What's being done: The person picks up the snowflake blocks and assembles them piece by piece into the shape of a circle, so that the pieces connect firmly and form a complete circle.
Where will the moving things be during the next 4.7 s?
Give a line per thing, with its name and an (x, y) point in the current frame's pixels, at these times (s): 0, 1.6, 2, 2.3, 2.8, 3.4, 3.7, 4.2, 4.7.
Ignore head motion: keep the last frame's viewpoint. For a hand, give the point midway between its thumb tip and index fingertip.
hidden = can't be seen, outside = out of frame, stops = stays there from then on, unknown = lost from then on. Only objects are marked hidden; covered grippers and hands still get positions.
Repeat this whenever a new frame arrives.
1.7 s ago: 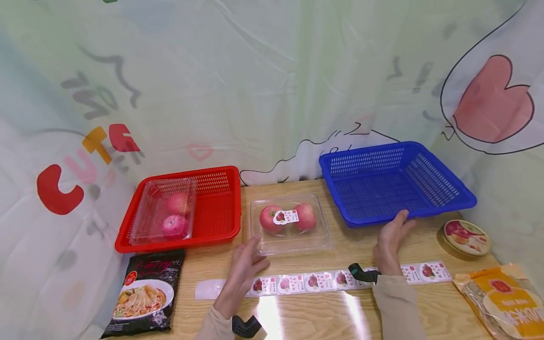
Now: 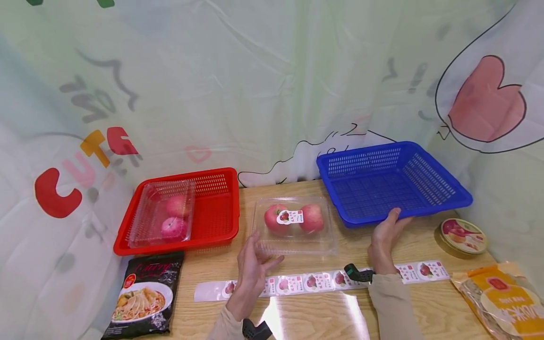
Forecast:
clear plastic box of two apples with a label: (295, 225) (347, 194) (361, 183) (368, 180) (385, 176) (389, 173) (393, 176) (403, 177) hidden
left hand: (271, 232) (309, 180) (328, 167) (339, 162) (357, 156) (359, 158) (364, 161) (376, 158) unknown

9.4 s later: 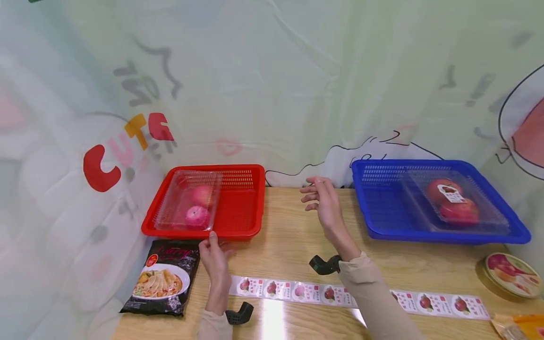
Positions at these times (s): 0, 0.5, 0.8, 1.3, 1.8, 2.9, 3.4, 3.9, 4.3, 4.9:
clear plastic box of two apples without a label: (190, 200) (190, 200) (190, 200) (190, 200) (190, 200) (190, 200) (190, 200) (190, 200) (191, 200) (196, 181)
right hand: (324, 179) (291, 170) (272, 168) (256, 172) (249, 180) (230, 193) (223, 193) (221, 191) (221, 190) (227, 173)

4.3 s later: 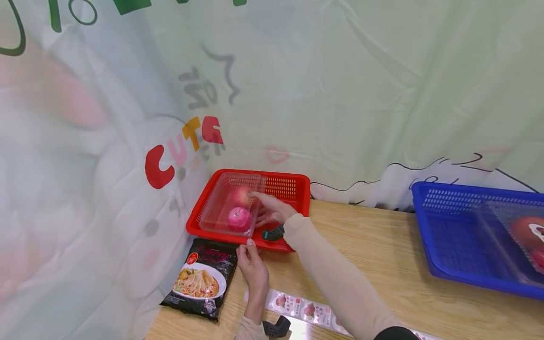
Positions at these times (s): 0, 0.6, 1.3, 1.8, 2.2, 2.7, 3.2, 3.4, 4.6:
clear plastic box of two apples without a label: (234, 204) (241, 187) (262, 183) (295, 184) (313, 191) (345, 213) (375, 234) (376, 240) (365, 249)
right hand: (263, 197) (271, 180) (299, 176) (335, 176) (359, 185) (385, 211) (405, 238) (404, 247) (403, 271)

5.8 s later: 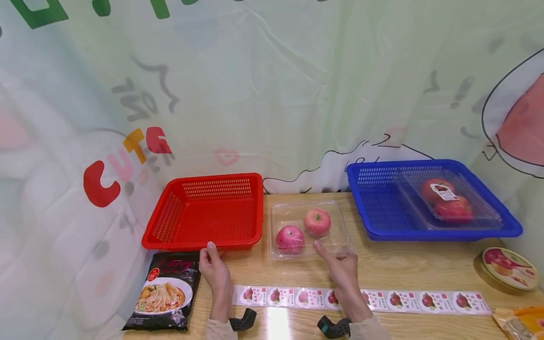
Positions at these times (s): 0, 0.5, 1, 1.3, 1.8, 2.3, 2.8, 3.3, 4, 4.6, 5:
strip of fruit stickers: (333, 298) (333, 298) (333, 298) (333, 298) (333, 298) (333, 298) (344, 301) (342, 298) (340, 298) (341, 297) (345, 295)
left hand: (228, 246) (228, 246) (228, 247) (234, 259) (239, 290) (240, 295) (241, 297) (241, 289) (248, 288) (253, 287) (257, 294)
right hand: (336, 239) (348, 243) (371, 246) (368, 244) (347, 248) (305, 273) (291, 283) (278, 287) (273, 291) stops

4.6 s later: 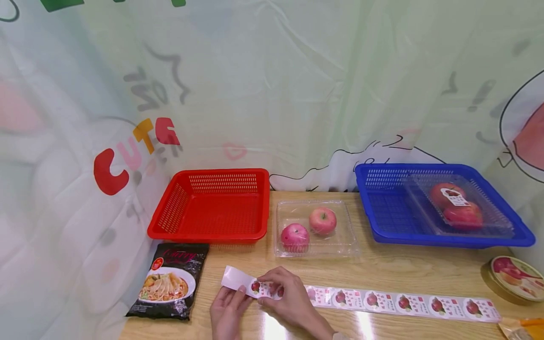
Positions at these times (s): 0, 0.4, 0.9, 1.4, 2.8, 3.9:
strip of fruit stickers: (354, 300) (356, 299) (352, 295) (350, 295) (343, 294) (343, 288)
single fruit label sticker: (260, 288) (263, 286) (258, 282) (257, 281) hidden (257, 277)

